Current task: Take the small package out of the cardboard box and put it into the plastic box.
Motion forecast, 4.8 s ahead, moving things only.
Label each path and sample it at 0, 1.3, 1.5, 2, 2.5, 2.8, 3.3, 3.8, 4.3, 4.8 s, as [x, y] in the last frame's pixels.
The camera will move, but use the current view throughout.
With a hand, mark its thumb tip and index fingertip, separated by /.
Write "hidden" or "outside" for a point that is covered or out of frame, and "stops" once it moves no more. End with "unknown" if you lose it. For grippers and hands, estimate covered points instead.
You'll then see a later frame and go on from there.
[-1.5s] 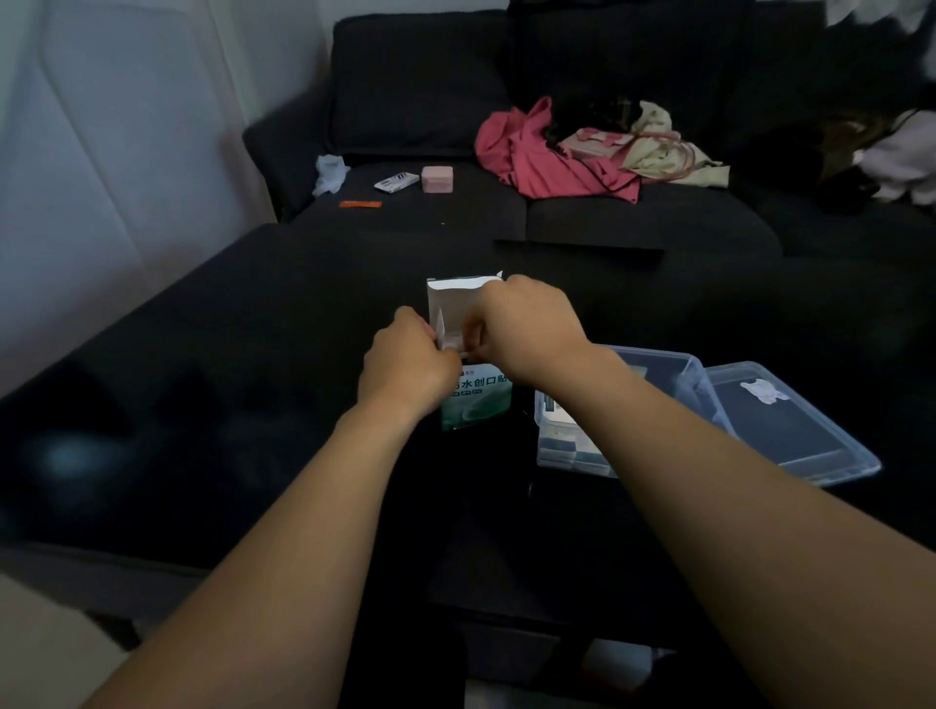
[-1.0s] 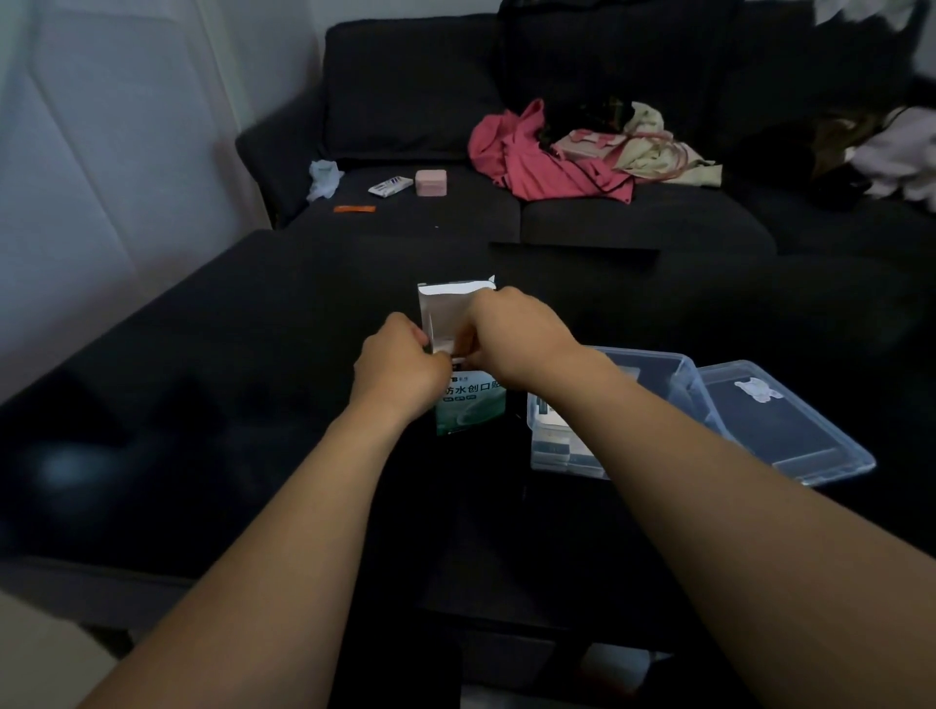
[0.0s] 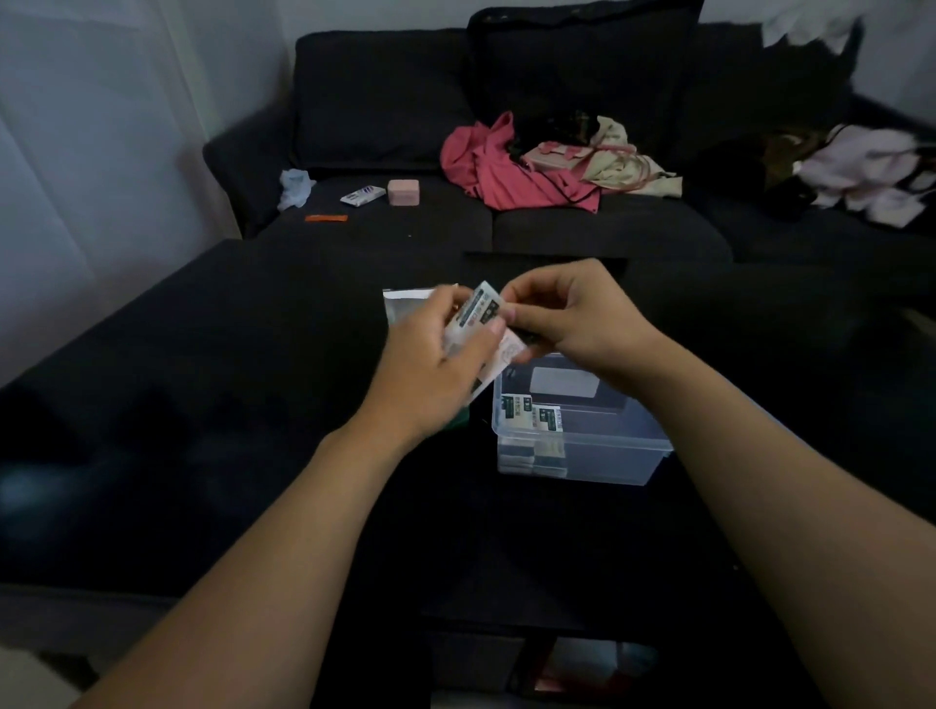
green and white cardboard box: [417, 310] [417, 310] [417, 310] [417, 310] [417, 310] [417, 310] [417, 310] [431, 393] stops
bunch of wrapped bandages: [484, 333] [541, 339] [522, 336] [540, 330] [560, 425] [547, 429] stops
left hand: [494, 314]/[492, 317] [547, 359]/[562, 353] [541, 352]/[535, 344] [564, 361]/[526, 321] [537, 397]/[533, 387] [535, 394]/[530, 377] [513, 349]/[514, 349] [411, 348]/[385, 338] [398, 364]/[386, 346] [400, 351]/[391, 351]
right hand: [505, 315]/[499, 320] [524, 318]/[517, 319] [530, 304]/[513, 304] [539, 342]/[524, 338] [557, 423]/[567, 417] [545, 428]/[559, 409] [554, 388]/[559, 389] [433, 350]/[417, 349] [433, 358]/[418, 362] [425, 371]/[430, 370]

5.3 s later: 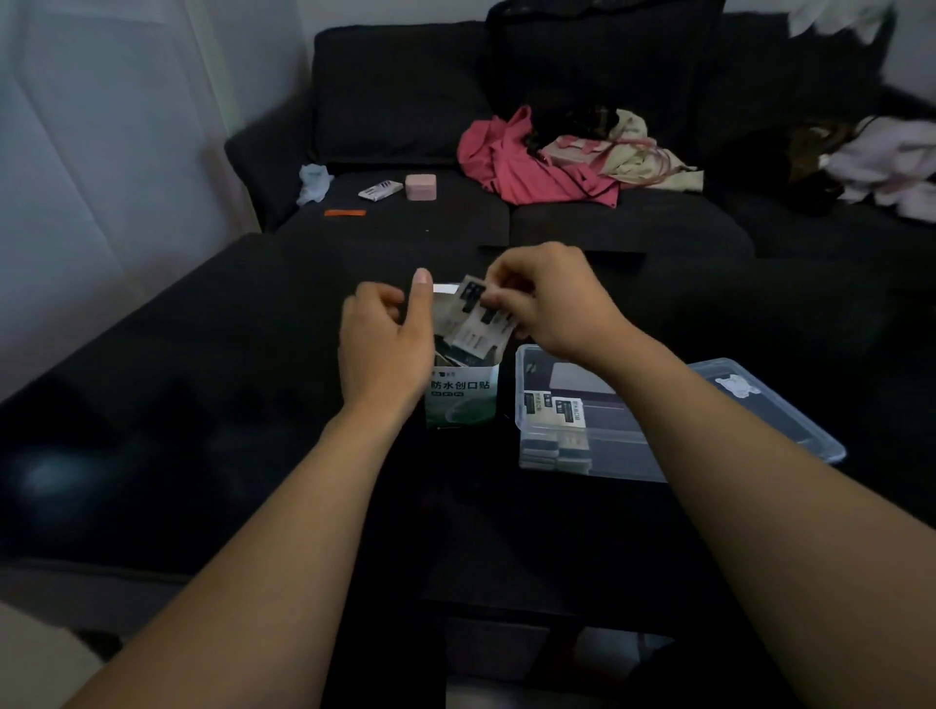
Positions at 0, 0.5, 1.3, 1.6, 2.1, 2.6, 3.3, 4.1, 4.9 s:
green and white cardboard box: [461, 383] [466, 354] stops
bunch of wrapped bandages: [475, 322] [515, 308] [561, 346] [557, 325] [541, 326] [585, 324] [580, 410] [572, 418] [590, 412]
left hand: [418, 267]/[407, 298] [487, 296]/[509, 308] [568, 353]/[571, 345] [557, 351]/[565, 336] [536, 349]/[541, 373] [589, 362]/[553, 337] [543, 391]/[548, 385] [556, 391]/[554, 388] [558, 389]/[550, 389]
right hand: [488, 294]/[492, 299] [529, 305]/[526, 290] [551, 330]/[538, 292] [522, 309]/[516, 283] [523, 296]/[517, 313] [578, 314]/[564, 315] [574, 406]/[564, 397] [546, 415]/[565, 391] [558, 399]/[579, 378]

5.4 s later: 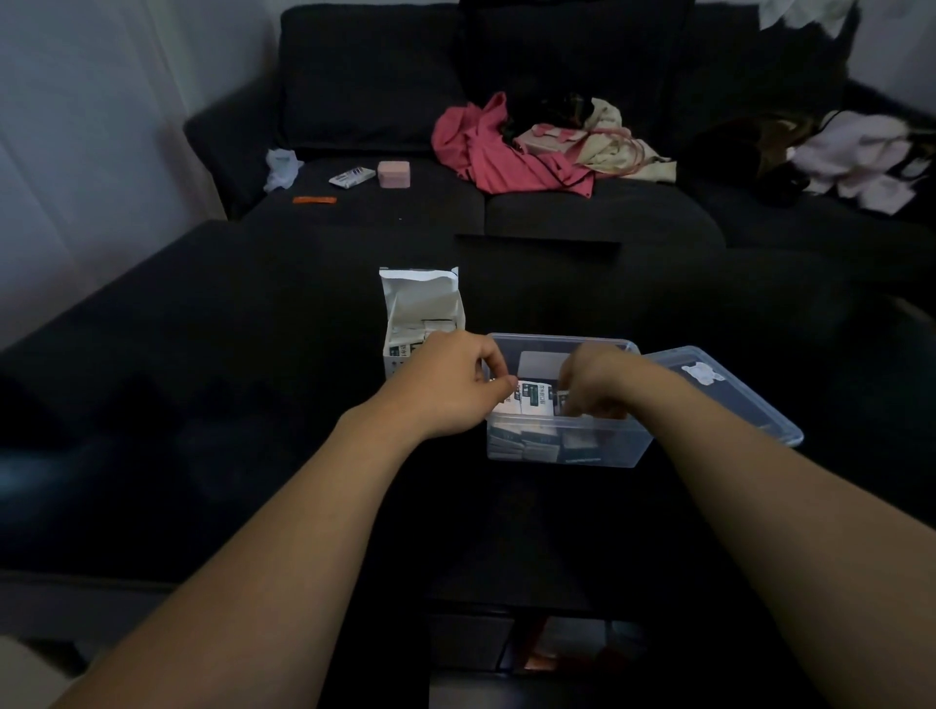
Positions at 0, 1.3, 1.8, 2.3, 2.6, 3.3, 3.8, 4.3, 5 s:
green and white cardboard box: [412, 339] [416, 367] [424, 372] [431, 374] [432, 372] [421, 370] [422, 354] stops
bunch of wrapped bandages: hidden hidden hidden hidden hidden [440, 311] [458, 287] [488, 315] [531, 311]
left hand: [519, 379]/[510, 380] [422, 293]/[395, 333] [407, 334]/[401, 332] [411, 333]/[409, 333] [389, 307]/[395, 331] [420, 255]/[409, 261] [486, 319]/[467, 278] [512, 330]/[504, 312] [539, 348]/[512, 311]
right hand: [559, 410]/[567, 392] [432, 328]/[435, 324] [431, 347]/[424, 349] [426, 349]/[419, 352] [435, 335]/[435, 329] [449, 276]/[449, 278] [473, 267]/[473, 259] [485, 298]/[471, 274] [506, 304]/[503, 325]

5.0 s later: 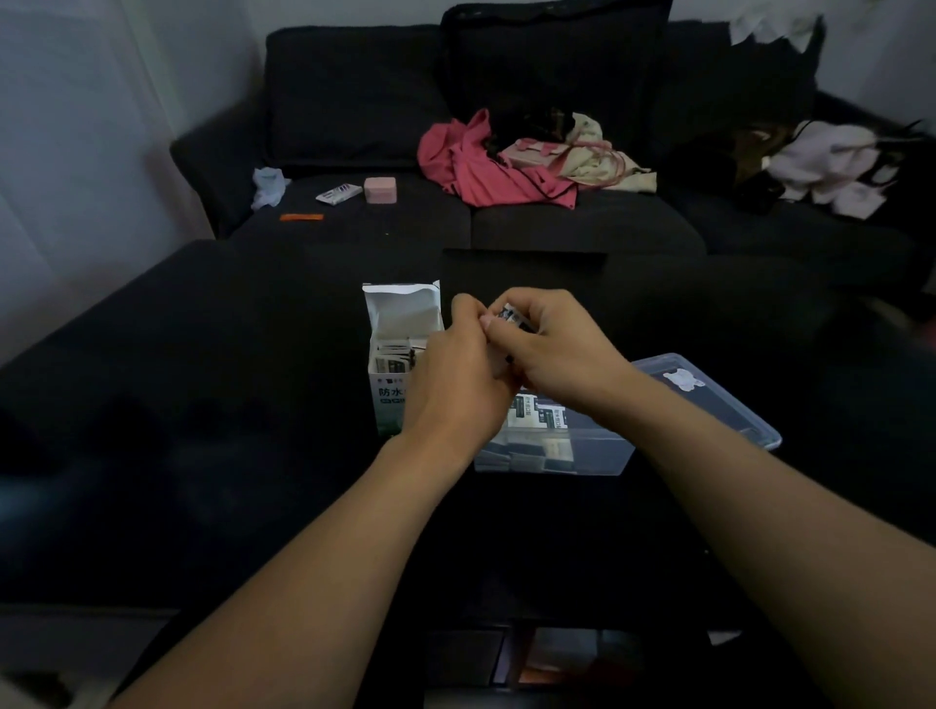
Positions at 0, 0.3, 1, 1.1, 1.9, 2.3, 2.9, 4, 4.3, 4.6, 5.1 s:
green and white cardboard box: [393, 377] [393, 377] [393, 377] [393, 377] [393, 377] [393, 377] [410, 376] [416, 380] [419, 381] [424, 378] [407, 352]
bunch of wrapped bandages: [509, 325] [504, 328] [566, 414] [560, 417] [558, 428] [559, 429] hidden hidden hidden [565, 430] [565, 430]
bunch of wrapped bandages: hidden hidden hidden hidden hidden hidden hidden hidden [422, 356] [430, 310] [463, 341]
left hand: [518, 360]/[491, 325] [511, 350]/[488, 324] [517, 486]/[521, 400] [517, 485]/[520, 405] [524, 488]/[527, 424] [526, 485]/[526, 424] [392, 346]/[373, 349] [399, 348]/[392, 368] [388, 347]/[385, 360] [387, 331]/[382, 327] [423, 282]/[481, 321]
right hand: [484, 319]/[482, 339] [486, 334]/[485, 343] [559, 408]/[561, 413] [555, 411]/[556, 415] [551, 422]/[551, 407] [549, 423]/[550, 400] [413, 347]/[407, 343] [425, 362]/[421, 367] [429, 328]/[424, 333] [438, 267]/[439, 272] [480, 305]/[480, 312]

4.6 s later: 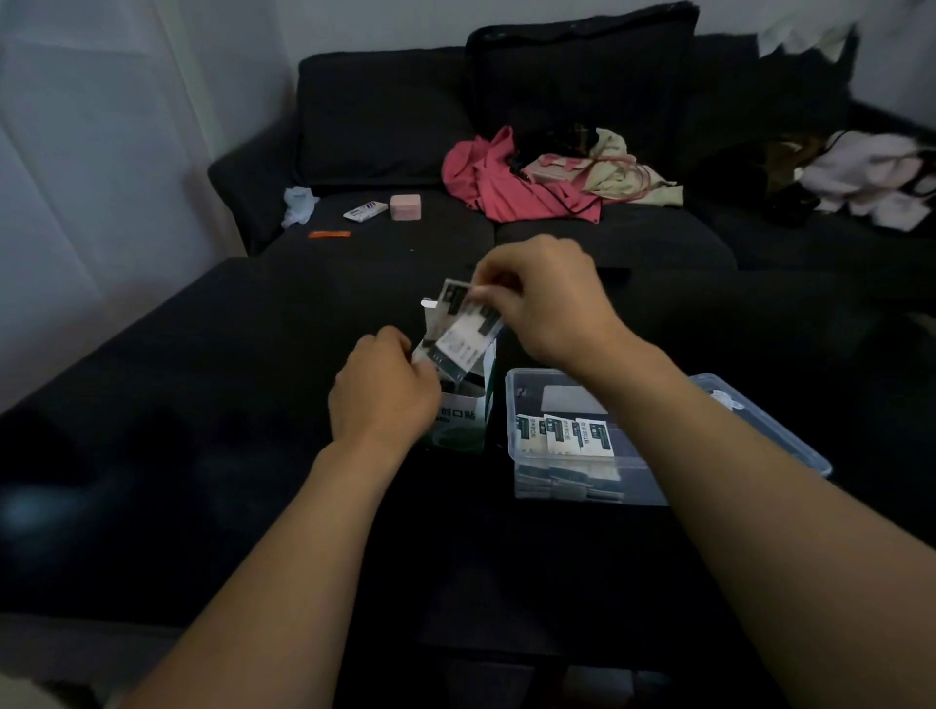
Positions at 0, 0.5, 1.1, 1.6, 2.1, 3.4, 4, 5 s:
bunch of wrapped bandages: [462, 332] [498, 365] [523, 385] [529, 391] [547, 389] [639, 452] [633, 450] hidden
left hand: [419, 352]/[413, 348] [457, 305]/[514, 344] [501, 338]/[559, 379] [500, 333]/[555, 389] [525, 328]/[568, 393] [576, 434]/[551, 435] [577, 434]/[552, 436] [439, 368]/[431, 396]
right hand: [471, 289]/[472, 293] [514, 328]/[514, 334] [521, 360]/[517, 324] [526, 374]/[508, 346] [550, 370]/[534, 369] [632, 434]/[635, 405] [630, 425]/[632, 393] [480, 389]/[467, 369]

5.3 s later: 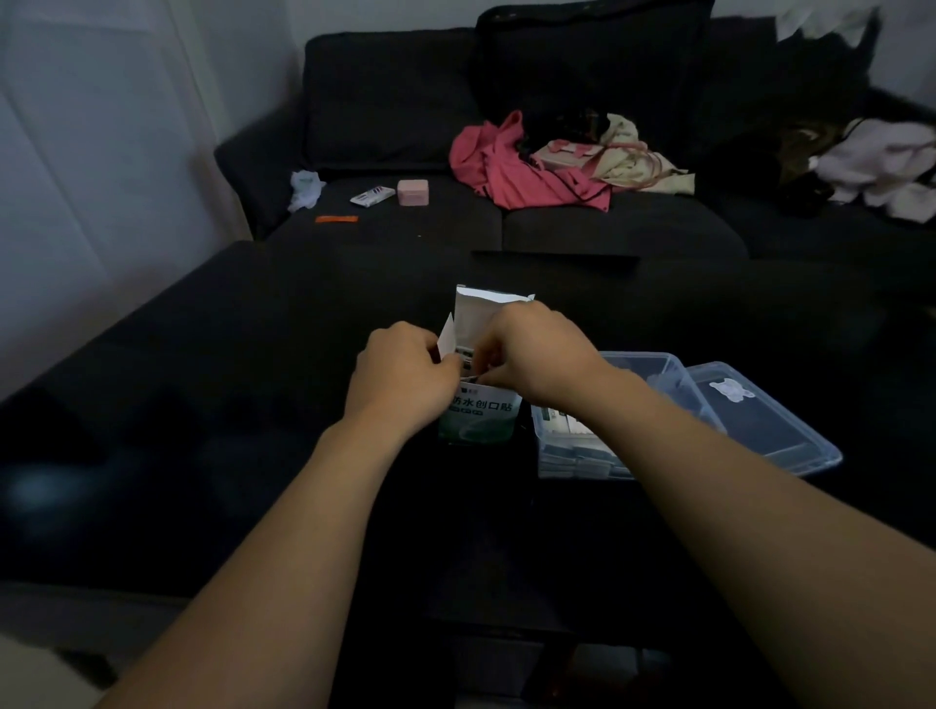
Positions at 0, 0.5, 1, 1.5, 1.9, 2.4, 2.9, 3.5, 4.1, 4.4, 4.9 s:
bunch of wrapped bandages: hidden hidden hidden hidden hidden hidden hidden [496, 302] [506, 321] [564, 338] [640, 325]
left hand: [455, 354]/[450, 379] [450, 360]/[443, 384] [454, 362]/[453, 380] [454, 363]/[453, 382] [460, 363]/[455, 379] [457, 362]/[453, 384] [448, 360]/[440, 386] [494, 288]/[491, 289] [519, 337]/[528, 348] [578, 350]/[563, 330] [648, 384]/[598, 345]
right hand: [480, 376]/[475, 372] [471, 370]/[460, 373] [500, 392]/[465, 389] [495, 392]/[475, 393] [476, 388]/[466, 387] [482, 380]/[479, 381] [465, 371]/[475, 372] [519, 299]/[519, 320] [494, 314]/[487, 292] [558, 307]/[552, 316] [659, 305]/[646, 309]

